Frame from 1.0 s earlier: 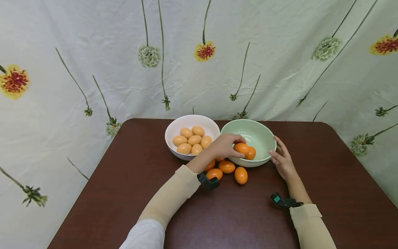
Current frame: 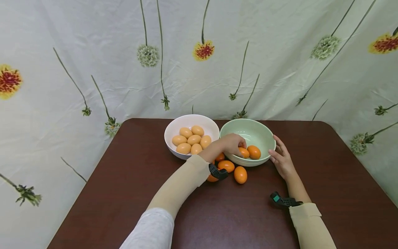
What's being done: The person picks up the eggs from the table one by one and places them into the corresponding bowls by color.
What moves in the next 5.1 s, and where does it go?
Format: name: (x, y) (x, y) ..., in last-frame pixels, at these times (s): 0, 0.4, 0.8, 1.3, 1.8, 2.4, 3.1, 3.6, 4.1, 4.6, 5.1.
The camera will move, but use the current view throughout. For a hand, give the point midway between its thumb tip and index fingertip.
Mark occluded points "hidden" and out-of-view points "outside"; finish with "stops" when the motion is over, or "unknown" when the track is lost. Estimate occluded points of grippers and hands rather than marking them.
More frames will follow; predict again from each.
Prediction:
left hand: (236, 153) (235, 153) (238, 150) (236, 149) (231, 151) (222, 164) (212, 171) (211, 176) (210, 180) (210, 183) (211, 183)

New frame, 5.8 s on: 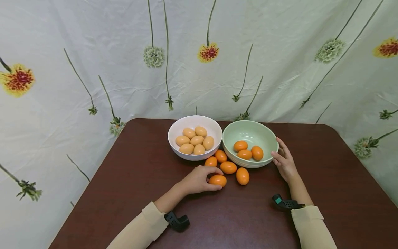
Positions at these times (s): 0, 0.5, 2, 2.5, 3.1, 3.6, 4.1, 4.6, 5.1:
orange egg: (218, 181) (222, 168) (242, 145) (242, 145) (242, 150) (242, 152) (242, 152) stops
left hand: (214, 181) (219, 169) (238, 145) (237, 146) (238, 150) (237, 153) (236, 152) (238, 148) (238, 148)

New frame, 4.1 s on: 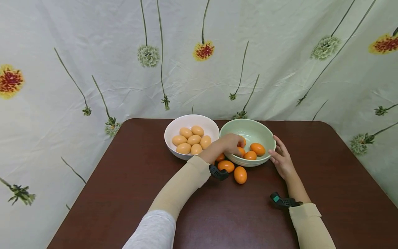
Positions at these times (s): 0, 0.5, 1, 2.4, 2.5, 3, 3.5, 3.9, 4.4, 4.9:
orange egg: (209, 164) (209, 164) (209, 164) (209, 164) (209, 164) (208, 165) (208, 173) (207, 176) (206, 175) (208, 171)
left hand: (233, 151) (236, 147) (235, 147) (213, 162) (211, 163) (210, 169) (207, 172) (206, 175) (206, 175) (207, 171)

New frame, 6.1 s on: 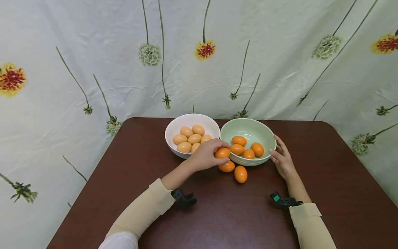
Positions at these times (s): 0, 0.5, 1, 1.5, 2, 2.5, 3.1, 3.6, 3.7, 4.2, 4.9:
orange egg: (222, 154) (229, 147) (239, 142) (243, 146) (243, 148) (242, 151) (241, 151) (239, 151) stops
left hand: (222, 154) (229, 147) (238, 142) (241, 146) (240, 149) (239, 153) (238, 152) (240, 147) (240, 147) (239, 149) (239, 160)

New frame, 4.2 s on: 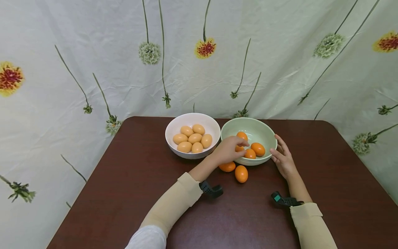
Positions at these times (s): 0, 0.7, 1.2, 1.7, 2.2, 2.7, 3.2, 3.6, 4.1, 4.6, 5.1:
orange egg: (241, 174) (241, 174) (241, 174) (241, 175) (244, 180) (245, 184) (244, 183) (244, 180) (243, 172) (246, 160) (246, 146)
left hand: (239, 149) (239, 160) (239, 171) (240, 174) (243, 180) (243, 185) (242, 184) (241, 181) (241, 173) (244, 161) (243, 146)

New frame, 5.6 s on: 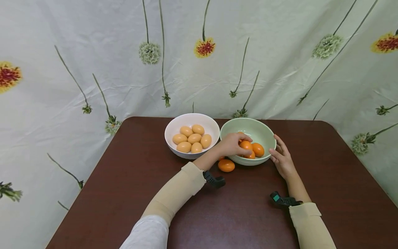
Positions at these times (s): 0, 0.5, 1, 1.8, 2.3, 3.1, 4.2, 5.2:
left hand: (243, 147) (242, 151) (239, 154) (240, 152) (242, 148) (238, 150) (225, 160) (223, 167)

